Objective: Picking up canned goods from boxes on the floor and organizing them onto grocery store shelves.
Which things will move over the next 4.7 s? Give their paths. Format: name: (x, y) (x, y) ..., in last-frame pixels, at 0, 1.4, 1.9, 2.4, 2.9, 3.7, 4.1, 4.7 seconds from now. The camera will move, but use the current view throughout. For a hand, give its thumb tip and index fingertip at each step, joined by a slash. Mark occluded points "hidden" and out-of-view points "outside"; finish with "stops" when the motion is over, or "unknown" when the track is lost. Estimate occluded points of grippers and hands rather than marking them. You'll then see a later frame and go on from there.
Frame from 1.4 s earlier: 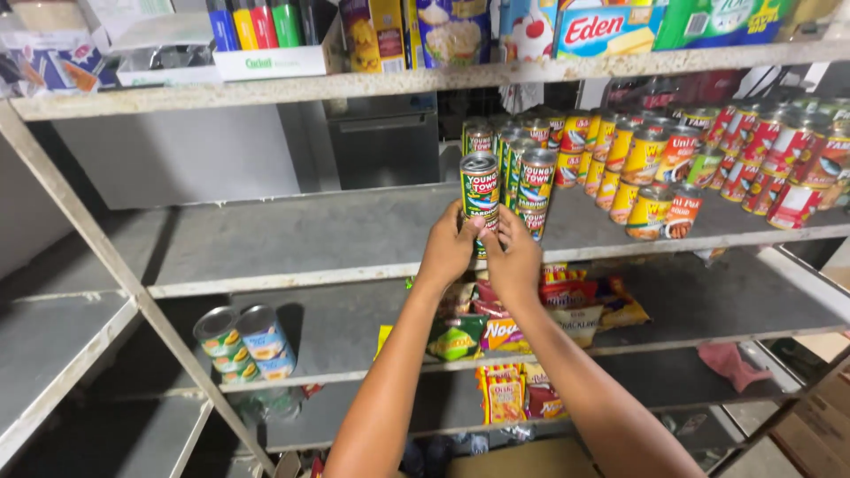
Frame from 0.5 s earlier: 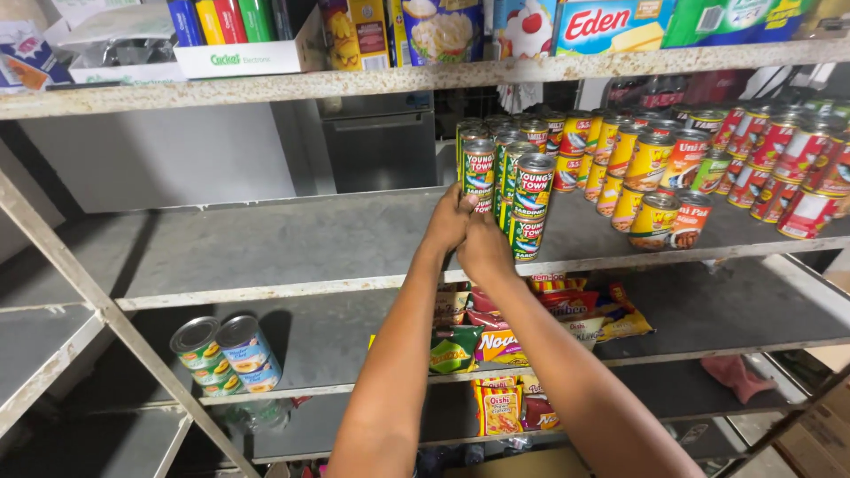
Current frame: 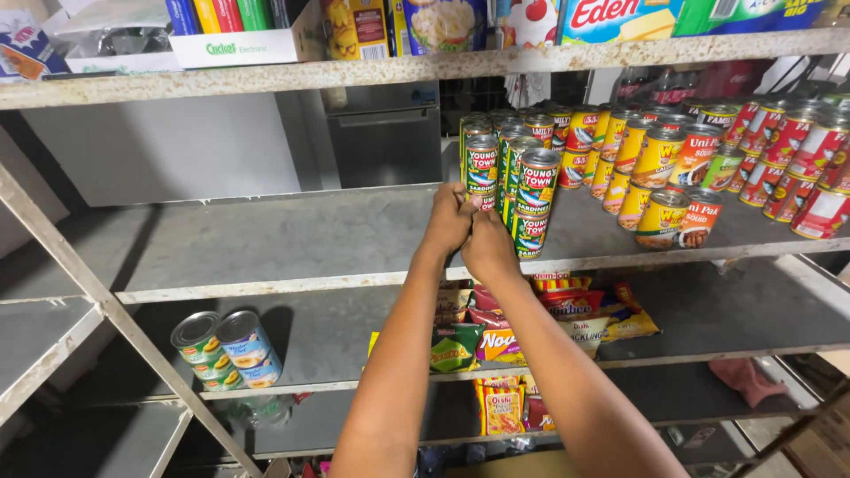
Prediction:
left hand: (478, 196)/(472, 188) (478, 201)/(466, 196) (474, 201)/(466, 191) (474, 199)/(467, 188) (470, 206)/(468, 206) (555, 413)/(533, 387) outside outside
right hand: (472, 235)/(475, 220) (468, 227)/(480, 217) (470, 228)/(477, 215) (471, 226)/(478, 215) (483, 233)/(479, 215) (577, 388)/(570, 353) outside outside

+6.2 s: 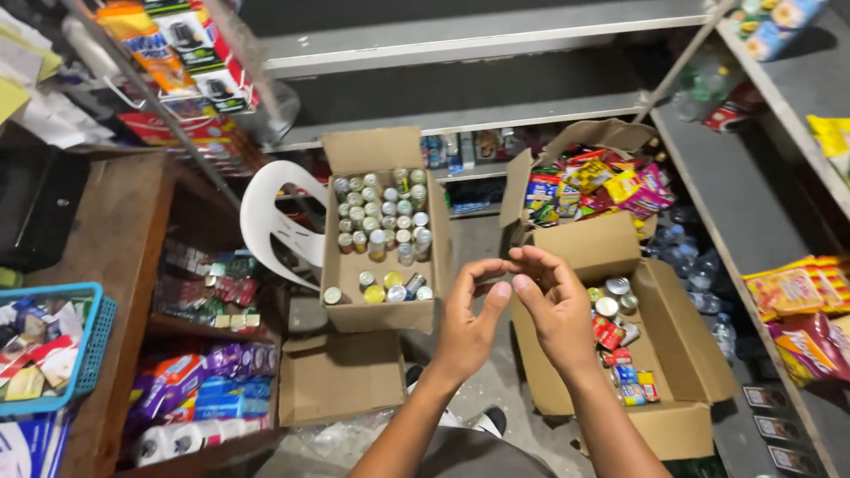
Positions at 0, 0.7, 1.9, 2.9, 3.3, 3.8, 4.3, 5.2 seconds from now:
green Young's Town sardine can: (401, 179) (401, 179) (401, 179) (385, 202) (376, 228) (366, 262) (372, 278) (351, 275)
red Young's Town sardine can: (341, 187) (341, 187) (341, 187) (341, 187) (341, 187) (341, 187) (341, 187) (321, 195)
left hand: (509, 288)/(506, 266) (403, 260)/(402, 250) (398, 204)/(396, 203) (389, 206)/(387, 205) (378, 232)/(371, 235) (379, 259)/(359, 259) (386, 277)/(369, 271) (361, 272)/(346, 270)
right hand: (520, 281)/(524, 251) (418, 263)/(421, 245) (409, 219)/(409, 211) (407, 223)/(408, 214) (391, 233)/(387, 219) (386, 274)/(382, 264) (400, 280)/(396, 276) (322, 196)/(318, 179)

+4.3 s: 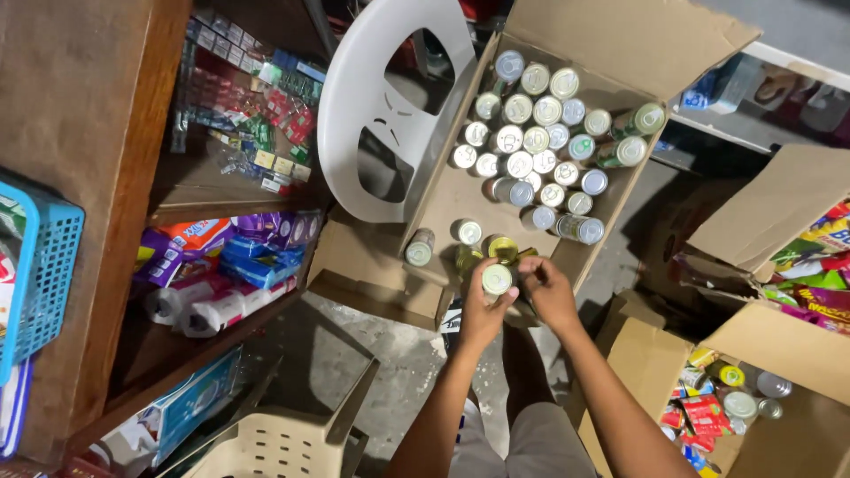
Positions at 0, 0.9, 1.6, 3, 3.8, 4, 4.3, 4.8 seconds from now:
green Young's Town sardine can: (495, 280) (467, 246) (458, 250) outside outside outside outside hidden
red Young's Town sardine can: (507, 69) (483, 61) (502, 62) outside outside outside outside hidden
left hand: (517, 291)/(495, 260) (483, 251)/(461, 226) (480, 254)/(452, 230) outside outside outside unknown
right hand: (527, 276)/(523, 265) (485, 74)/(497, 35) (511, 68)/(534, 45) outside outside outside unknown

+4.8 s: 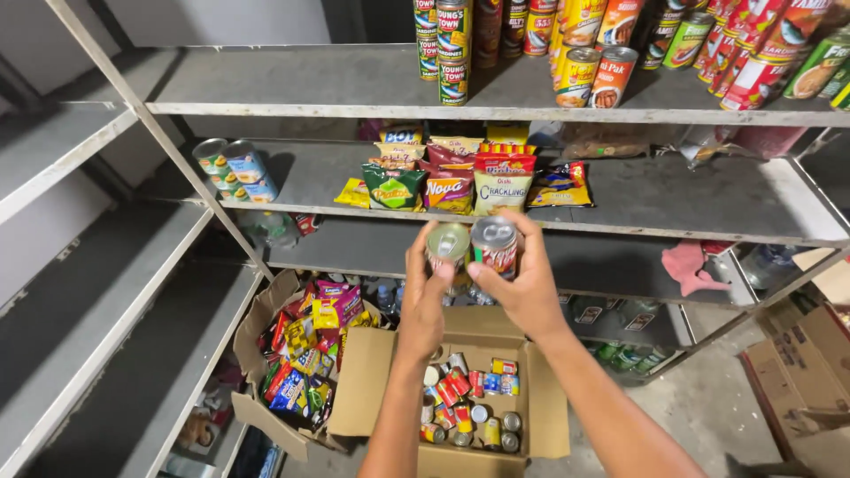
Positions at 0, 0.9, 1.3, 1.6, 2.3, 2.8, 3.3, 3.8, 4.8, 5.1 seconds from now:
green Young's Town sardine can: (449, 252) (462, 67) (462, 59) (464, 60) (468, 51) (471, 52) (466, 80) stops
red Young's Town sardine can: (494, 250) (504, 72) (503, 69) (498, 68) (498, 72) (503, 73) (540, 115) (634, 167) (770, 186) outside
left hand: (441, 261)/(432, 223) (471, 79)/(451, 39) (471, 67)/(453, 32) (471, 69)/(453, 33) (472, 62)/(459, 33) (476, 68)/(460, 53) (489, 108)/(489, 89) (624, 192)/(616, 149) (759, 214)/(743, 173) (846, 187)/(828, 182)
right hand: (472, 267)/(501, 211) (474, 78)/(512, 53) (478, 73)/(517, 45) (474, 78)/(509, 49) (471, 77)/(506, 52) (475, 77)/(511, 55) (531, 119)/(556, 88) (629, 184)/(657, 153) (773, 218)/(804, 188) outside

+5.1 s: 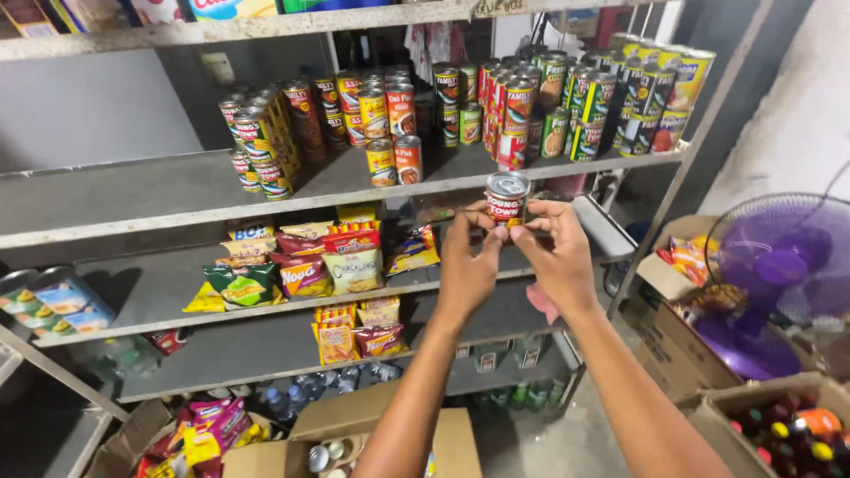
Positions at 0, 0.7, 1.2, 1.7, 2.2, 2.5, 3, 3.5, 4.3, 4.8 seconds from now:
red Young's Town sardine can: (506, 202) (599, 127) (556, 97) (544, 100) (542, 99) (540, 102) (541, 101) (539, 102) (562, 103) (562, 103)
left hand: (502, 230)/(489, 228) (550, 169)/(538, 159) (542, 174)/(538, 150) (540, 177)/(518, 148) (540, 177)/(516, 150) (538, 179)/(515, 152) (539, 177)/(517, 149) (539, 179)/(517, 150) (527, 184)/(518, 158) (528, 227)/(508, 206)
right hand: (516, 235)/(529, 213) (552, 147)/(561, 121) (520, 111)/(527, 87) (512, 110)/(519, 88) (512, 109)/(516, 87) (512, 113)/(516, 91) (510, 113)/(514, 87) (509, 116)/(515, 89) (527, 143)/(543, 109) (546, 211)/(557, 181)

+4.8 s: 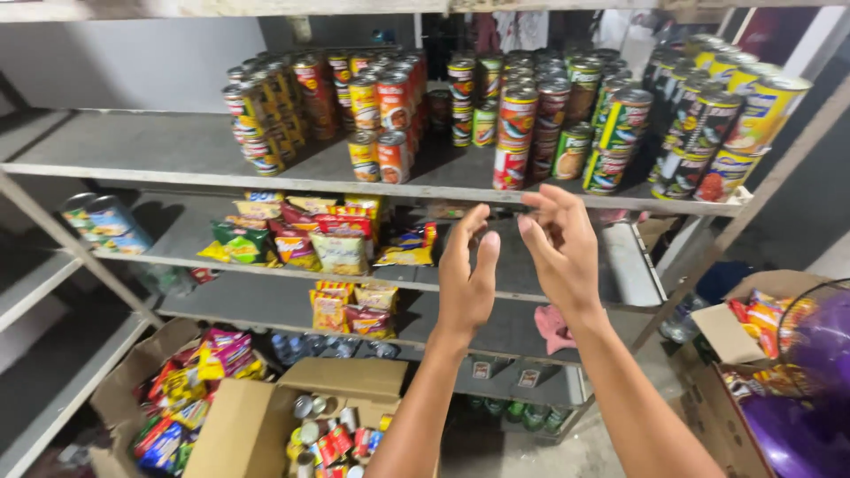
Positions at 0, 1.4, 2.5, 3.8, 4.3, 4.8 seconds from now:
left hand: (493, 235)/(483, 208) outside outside outside outside outside
right hand: (525, 221)/(544, 189) outside outside outside outside outside

